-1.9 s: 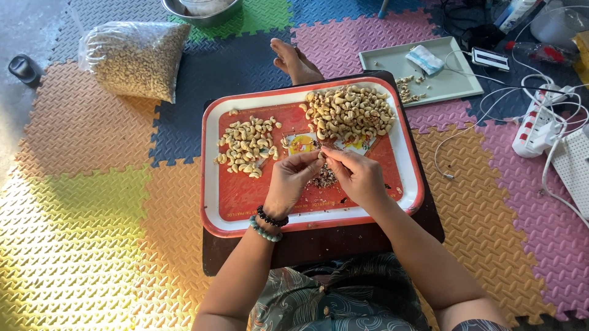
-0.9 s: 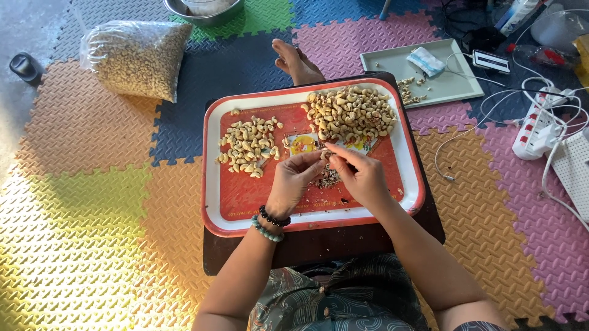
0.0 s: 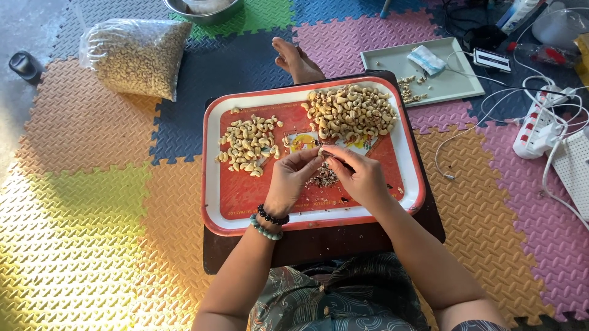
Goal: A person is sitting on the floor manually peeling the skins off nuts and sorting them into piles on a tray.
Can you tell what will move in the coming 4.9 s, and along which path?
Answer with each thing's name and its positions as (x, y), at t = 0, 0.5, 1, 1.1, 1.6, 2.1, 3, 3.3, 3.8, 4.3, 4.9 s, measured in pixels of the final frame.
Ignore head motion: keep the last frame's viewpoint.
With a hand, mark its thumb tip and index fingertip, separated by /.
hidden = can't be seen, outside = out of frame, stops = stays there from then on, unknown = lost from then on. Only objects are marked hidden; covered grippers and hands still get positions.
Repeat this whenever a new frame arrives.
small black-handled peeling knife: (348, 165) (351, 164) (387, 138) (384, 141) (391, 157) (349, 162) (346, 167) stops
left hand: (322, 160)/(320, 152) (324, 160)/(321, 152) (267, 136)/(259, 119) (268, 137)/(261, 118) (324, 168)/(326, 161) (324, 164)/(325, 151) (321, 160)/(318, 147) stops
right hand: (328, 158)/(324, 143) (335, 156)/(329, 146) (373, 133)/(381, 108) (369, 134)/(371, 111) (363, 147)/(362, 122) (330, 163)/(329, 132) (327, 159)/(323, 143) (327, 158)/(322, 146) (328, 159)/(323, 144) (328, 160)/(322, 146) (329, 160)/(322, 150)

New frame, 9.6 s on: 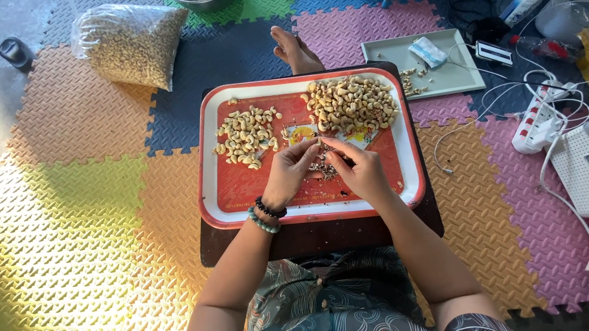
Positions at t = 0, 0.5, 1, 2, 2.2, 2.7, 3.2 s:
small black-handled peeling knife: (347, 158) (347, 158) (347, 158) (348, 159) (366, 147) (385, 153) (362, 142)
left hand: (316, 146)/(318, 138) (319, 147)/(320, 139) (319, 146)/(319, 137) (318, 145)/(322, 141) (310, 141)/(314, 138) (281, 130)/(285, 120) (322, 156)/(326, 137)
right hand: (329, 152)/(323, 137) (329, 151)/(323, 138) (329, 152)/(323, 137) (332, 148)/(323, 137) (352, 134)/(345, 120) (361, 137)/(351, 107) (339, 141)/(345, 114)

